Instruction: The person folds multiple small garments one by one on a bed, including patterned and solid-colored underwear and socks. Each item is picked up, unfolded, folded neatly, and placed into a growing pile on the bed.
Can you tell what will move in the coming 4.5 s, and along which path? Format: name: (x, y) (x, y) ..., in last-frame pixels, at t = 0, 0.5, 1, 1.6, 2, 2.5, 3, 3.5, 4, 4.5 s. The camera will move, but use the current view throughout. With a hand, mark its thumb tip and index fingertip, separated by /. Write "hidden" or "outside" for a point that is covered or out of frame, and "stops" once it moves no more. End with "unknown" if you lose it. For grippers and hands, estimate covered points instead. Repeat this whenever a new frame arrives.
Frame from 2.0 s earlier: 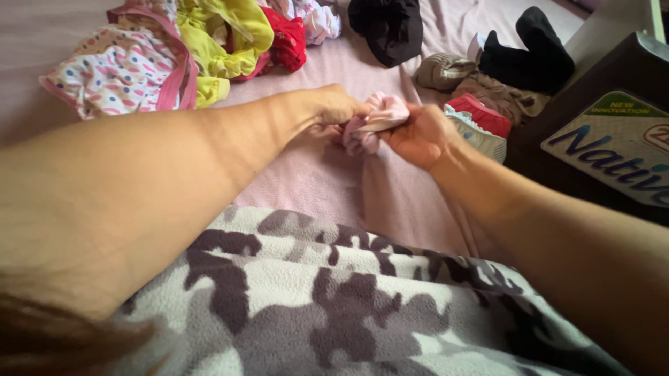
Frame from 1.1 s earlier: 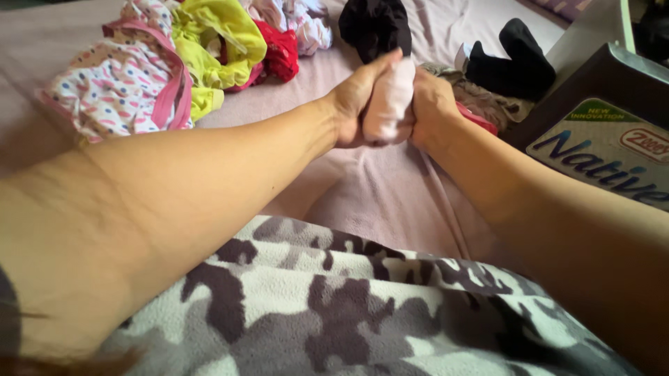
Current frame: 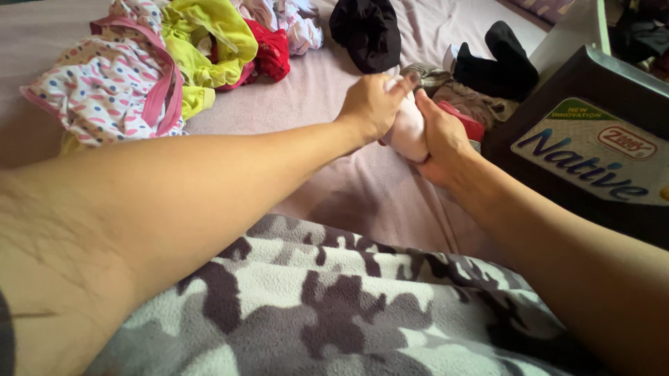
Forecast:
pale pink underwear: (407, 123) (420, 147) (422, 165) (427, 181) (447, 184) (474, 188) stops
polka-dot underwear with pink trim: (110, 84) (110, 84) (110, 84) (110, 84) (110, 84) (138, 88) (351, 99) (401, 113) (389, 126) (424, 120)
yellow underwear: (207, 50) (207, 50) (207, 50) (207, 50) (207, 50) (207, 50) (207, 50) (274, 80) (165, 91) (175, 108)
bunch of pale and blue floral garments: hidden hidden hidden hidden hidden hidden (148, 89) (180, 101) (72, 64) hidden
left hand: (421, 73)/(402, 93) (417, 133)/(412, 135) (410, 158)/(410, 154) (400, 174)/(400, 167) (356, 161)/(353, 152) (223, 124)/(195, 92) (326, 30)/(318, 20) (296, 145)/(301, 96) (148, 121)/(148, 92) (333, 168)/(341, 157)
right hand: (423, 88)/(400, 99) (436, 118)/(435, 138) (440, 135)/(450, 148) (414, 183)/(443, 148) (413, 211)/(415, 179) (390, 195)/(390, 164) (370, 45)/(373, 40) (411, 25)/(410, 14) (447, 58)/(444, 47) (430, 51)/(435, 38)

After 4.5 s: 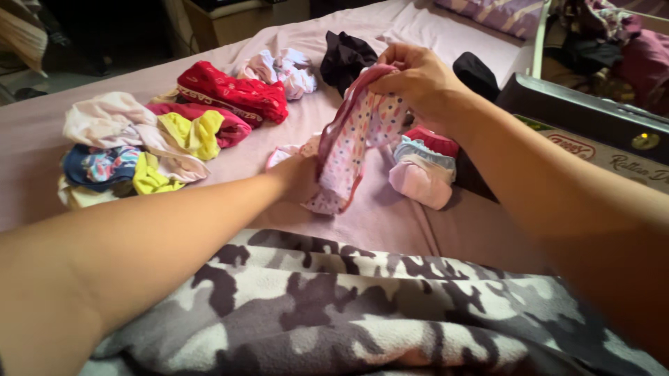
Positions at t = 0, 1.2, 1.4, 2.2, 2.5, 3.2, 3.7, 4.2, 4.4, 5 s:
polka-dot underwear with pink trim: (350, 141) (311, 157) (310, 158) (294, 40) (297, 165) (304, 191) (300, 186) (298, 191) (296, 191) (300, 196)
left hand: (316, 185)/(323, 175) (218, 131)/(234, 128) (209, 118)/(229, 120) (159, 27)/(175, 24) (201, 169)/(208, 173) (223, 236)/(216, 221) (201, 223)/(203, 213) (203, 221)/(217, 224) (205, 234)/(212, 226) (205, 231)/(202, 222)
right hand: (373, 84)/(376, 74) (398, 112)/(393, 110) (399, 112)/(401, 108) (437, 3)/outside (390, 184)/(390, 180) (385, 223)/(385, 209) (388, 225)/(385, 202) (383, 231)/(376, 228) (386, 252)/(385, 241) (396, 239)/(397, 232)

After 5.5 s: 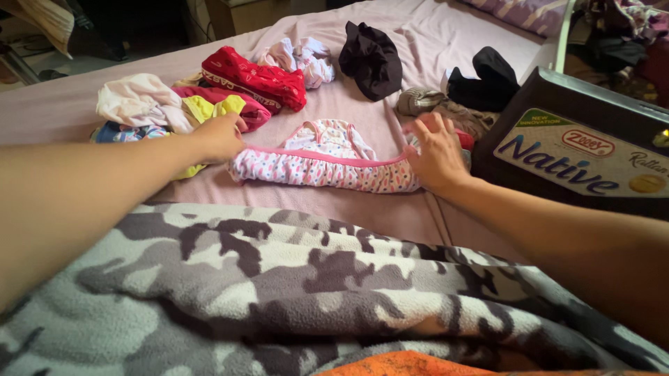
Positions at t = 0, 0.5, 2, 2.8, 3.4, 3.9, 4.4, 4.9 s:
polka-dot underwear with pink trim: (326, 162) (326, 158) (313, 178) (332, 187) (338, 184) (344, 180) (350, 179) (350, 173)
left hand: (240, 144)/(241, 131) (262, 178)/(274, 165) (256, 142)/(260, 137) (338, 143)/(342, 142) (336, 147)/(342, 137) (337, 167)/(352, 150) (330, 181)/(351, 162) (333, 173)/(355, 162)
right hand: (406, 146)/(407, 130) (395, 193)/(373, 167) (338, 140)/(330, 146) (356, 173)/(345, 171) (350, 151)/(361, 142) (358, 168)/(356, 137) (394, 168)/(385, 157) (369, 187)/(366, 174)

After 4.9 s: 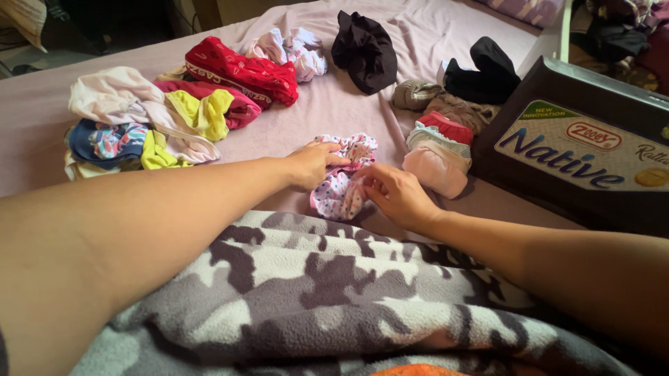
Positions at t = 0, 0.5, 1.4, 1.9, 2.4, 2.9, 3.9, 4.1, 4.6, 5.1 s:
polka-dot underwear with pink trim: (344, 175) (342, 172) (344, 169) (341, 169) (347, 162) (349, 166) (346, 167) (351, 165) (359, 173) (351, 171)
left hand: (327, 175)/(349, 163) (337, 184)/(349, 165) (334, 184)/(349, 165) (323, 173)/(347, 165) (337, 172)/(348, 165) (343, 164)/(341, 163) (333, 179)/(339, 172) (338, 174)/(337, 175) (345, 180)/(346, 165) (348, 162)/(340, 169)
right hand: (364, 190)/(361, 176) (350, 211)/(346, 202) (355, 214)/(344, 202) (353, 186)/(350, 179) (349, 193)/(346, 176) (351, 173)/(357, 170) (347, 176)/(353, 166) (358, 189)/(357, 165) (359, 160)/(361, 160) (364, 174)/(363, 159)

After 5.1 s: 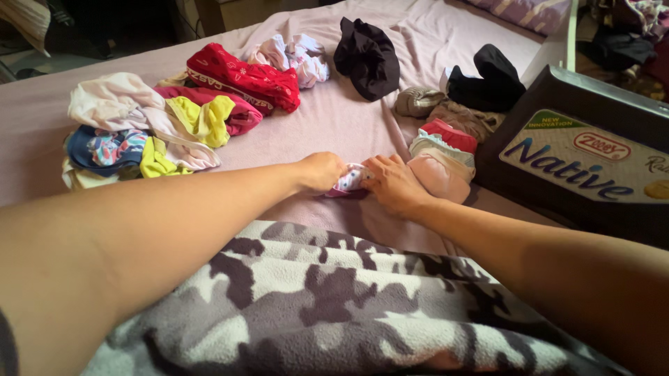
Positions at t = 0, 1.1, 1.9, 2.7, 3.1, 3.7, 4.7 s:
polka-dot underwear with pink trim: (351, 180) (359, 164) (387, 178) (387, 164) (378, 139) hidden hidden
left hand: (348, 171)/(339, 178) (350, 148)/(364, 155) (385, 131)/(389, 137) (373, 90)/(382, 112) (357, 67)/(364, 85) (367, 66)/(378, 108) (364, 72)/(375, 103)
right hand: (364, 183)/(363, 167) (382, 146)/(369, 147) (400, 121)/(387, 133) (387, 115)/(366, 124) (383, 110)/(366, 125) (407, 94)/(391, 118) (371, 124)/(397, 134)

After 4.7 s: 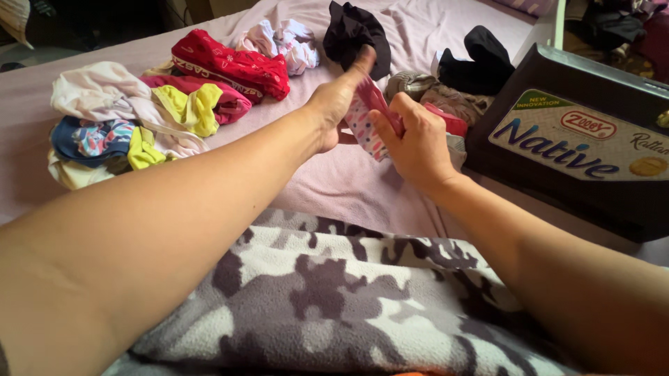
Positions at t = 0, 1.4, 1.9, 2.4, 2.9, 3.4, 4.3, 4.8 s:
polka-dot underwear with pink trim: hidden (391, 123) (406, 123) stops
yellow underwear: (188, 109) (188, 109) (185, 102) (306, 138) (310, 146) (328, 132) (316, 125) (316, 125)
left hand: (362, 58)/(373, 91) (332, 92)/(327, 102) (260, 76)/(223, 59) (354, 121)/(342, 120) (307, 135)/(312, 132) (346, 72)/(341, 90) (244, 74)/(238, 73) (247, 54)/(250, 51)
right hand: (369, 111)/(395, 122) (400, 114)/(410, 113) (384, 98)/(404, 101) (346, 143)/(348, 84) (382, 88)/(378, 94) (416, 57)/(392, 66) (428, 85)/(439, 87) (456, 80)/(451, 66)

